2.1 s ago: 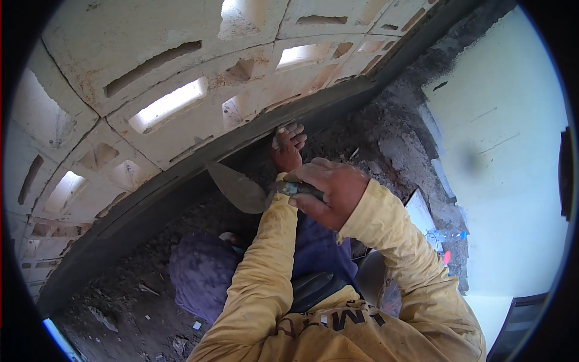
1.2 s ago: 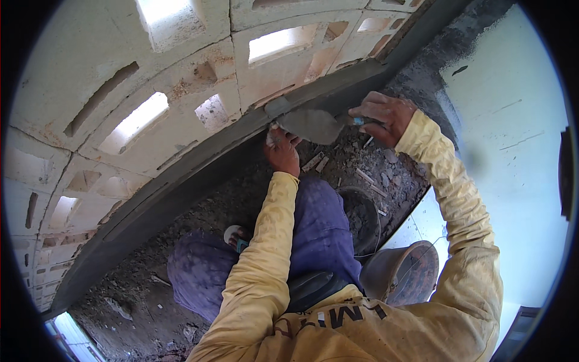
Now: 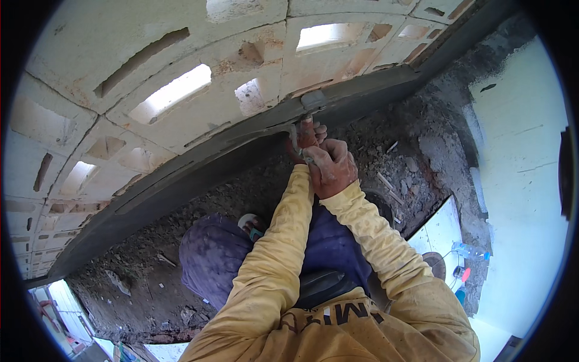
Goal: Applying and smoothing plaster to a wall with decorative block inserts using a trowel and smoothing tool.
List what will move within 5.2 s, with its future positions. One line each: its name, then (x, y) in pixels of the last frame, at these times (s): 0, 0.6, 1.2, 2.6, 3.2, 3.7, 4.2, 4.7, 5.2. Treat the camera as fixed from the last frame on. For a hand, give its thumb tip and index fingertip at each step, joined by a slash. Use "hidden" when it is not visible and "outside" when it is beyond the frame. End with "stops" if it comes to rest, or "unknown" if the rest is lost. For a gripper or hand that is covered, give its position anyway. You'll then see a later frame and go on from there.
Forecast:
pointed trowel with blue handle: (276, 130) (323, 115) (385, 106) (322, 130) (276, 159) (317, 143) (298, 131) (369, 104) (421, 98)
long straightedge strip: (258, 134) (276, 126) (279, 124) (270, 129) (248, 143) (264, 133) (254, 139) (279, 126) (262, 135)
left hand: (303, 115)/(311, 122) (303, 116)/(313, 126) (303, 116)/(313, 126) (311, 119)/(317, 116) (315, 115)/(319, 121) (316, 124)/(306, 114) (315, 127)/(309, 120) (305, 115)/(315, 126) (309, 116)/(319, 123)
right hand: (316, 164)/(312, 150) (351, 151)/(353, 135) (378, 145)/(391, 136) (352, 156)/(365, 150) (324, 193)/(322, 166) (369, 160)/(362, 134) (350, 147)/(340, 124) (410, 116)/(403, 97) (445, 120)/(447, 108)

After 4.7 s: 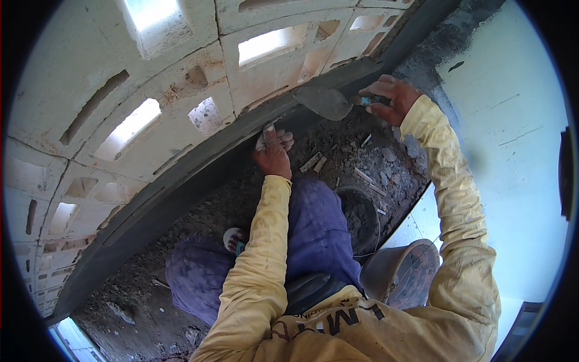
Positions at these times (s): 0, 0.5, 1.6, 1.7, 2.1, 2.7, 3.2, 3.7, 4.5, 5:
pointed trowel with blue handle: (329, 103) (386, 88) (168, 203) (187, 189) (218, 181) (120, 241) (205, 176) (290, 122) (375, 81) (380, 79)
long straightedge strip: (244, 138) (230, 150) (217, 154) (236, 141) (224, 145) (239, 137) (200, 163) (231, 145) (258, 127) (256, 126)
left hand: (267, 125)/(280, 133) (273, 124)/(284, 130) (285, 126)/(284, 123) (288, 125)/(285, 122) (296, 123)/(298, 119) (296, 142)/(298, 136) (294, 126)/(284, 119) (277, 127)/(281, 123) (264, 125)/(274, 128) (264, 125)/(275, 128)
right hand: (374, 108)/(364, 91) (413, 107)/(414, 93) (210, 202)/(193, 187) (235, 190)/(215, 175) (276, 186)/(257, 169) (144, 238)/(137, 229) (257, 178)/(239, 161) (341, 125)/(330, 108) (407, 92)/(402, 78) (403, 92)/(404, 82)

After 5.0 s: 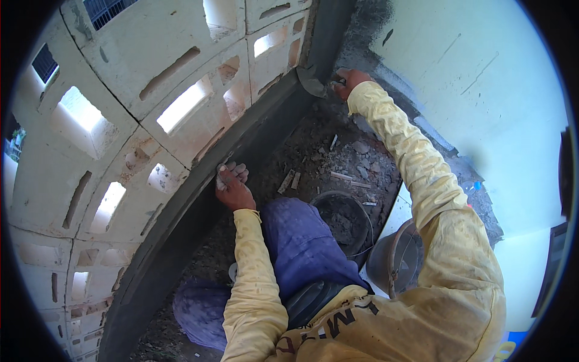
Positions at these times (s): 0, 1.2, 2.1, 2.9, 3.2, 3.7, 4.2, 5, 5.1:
pointed trowel with blue handle: (313, 83) (195, 225) (261, 131) (346, 87) (338, 94) (315, 98) (312, 97) (314, 93) (313, 93)
long straightedge strip: (215, 169) (214, 171) (213, 177) (206, 172) (208, 166) (209, 175) (200, 189) stops
left hand: (220, 166)/(233, 165) (227, 160)/(239, 159) (223, 164)/(235, 163) (217, 166)/(229, 163) (216, 167)/(226, 164) (220, 166)/(227, 165) (200, 193)/(209, 190) (149, 253)/(155, 246) (148, 253)/(154, 247)
right hand: (339, 87)/(338, 76) (226, 234)/(225, 213) (303, 119)/(289, 108) (365, 99)/(369, 98) (320, 99)/(319, 111) (281, 101)/(280, 112) (274, 101)/(274, 109) (275, 98)/(276, 104) (275, 99)/(276, 104)

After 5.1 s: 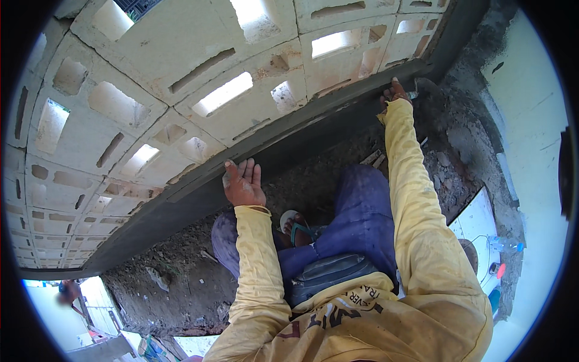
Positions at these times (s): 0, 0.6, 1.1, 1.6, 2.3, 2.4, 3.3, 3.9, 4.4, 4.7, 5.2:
pointed trowel with blue handle: (425, 88) (417, 92) (396, 128) (434, 160) (424, 191) (423, 189) (436, 173) (405, 170) (390, 231) (401, 231) (395, 240)
long straightedge strip: (294, 129) (286, 133) (289, 151) (320, 160) (478, 115) (481, 116) (500, 127) stops
left hand: (225, 162)/(231, 161) (214, 170)/(222, 167) (204, 189)/(207, 186) (215, 205)/(222, 182) (527, 96)/(507, 64) (527, 99)/(507, 66) (258, 194)/(250, 179) (290, 188)/(284, 178) (318, 249)/(304, 219) (221, 296)/(217, 283) (219, 316)/(212, 307)
right hand: (392, 79)/(390, 84) (382, 84)/(383, 92) (359, 118)/(357, 126) (412, 143)/(407, 148) (418, 180)/(409, 183) (417, 179)/(408, 183) (414, 175)/(410, 182) (391, 189)/(390, 196) (385, 249)/(390, 255) (400, 250)/(402, 255) (391, 256)/(394, 262)

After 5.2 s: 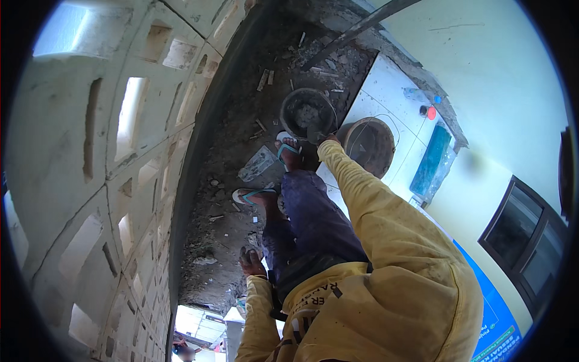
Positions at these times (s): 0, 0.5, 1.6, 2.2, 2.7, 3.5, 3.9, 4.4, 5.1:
pointed trowel with blue handle: (314, 133) (308, 128) (314, 125) (294, 119) (251, 143) (215, 245) (213, 254) (203, 240) (204, 256)
black mortar bucket: (308, 115) (308, 115) (307, 113) (282, 129) (234, 182) (219, 285) (218, 286) (217, 281) (217, 281)
left hand: (250, 251)/(244, 249) (256, 261)/(249, 257) (253, 261)/(245, 256) (295, 277)/(289, 273) (294, 272)/(299, 265) (293, 282)/(294, 270) (262, 282)/(267, 272) (239, 295)/(250, 288) (281, 291)/(288, 292)
right hand: (317, 146)/(323, 147) (308, 138)/(316, 138) (323, 118)/(320, 126) (288, 124)/(294, 133) (231, 183)/(243, 174) (213, 290)/(215, 288) (215, 292)/(215, 287) (220, 271)/(218, 269) (228, 292)/(226, 288)

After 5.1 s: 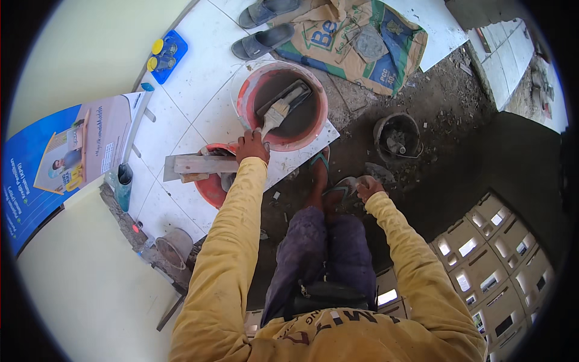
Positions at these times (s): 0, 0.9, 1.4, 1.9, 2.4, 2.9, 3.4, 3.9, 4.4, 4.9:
wooden-handled paintbrush: (274, 117) (236, 127) (261, 122) stops
dark rectangular plastering float: (291, 98) (289, 118) (306, 137) (392, 175) hidden hidden hidden (375, 185) (401, 52) (447, 97)
left hand: (266, 146)/(257, 131) (231, 148)/(224, 146) (251, 116)/(230, 103) (260, 92)/(242, 80) (324, 136)/(303, 102) (365, 132)/(350, 109) (519, 97)/(513, 83) unknown
right hand: (357, 187)/(358, 185) (285, 106)/(291, 100) (310, 127)/(309, 116) (393, 176)/(388, 168) (370, 228)/(364, 233) (381, 235)/(371, 241) (369, 235)/(364, 237) (375, 182)/(354, 176) (402, 59)/(389, 47) (449, 96)/(432, 86)

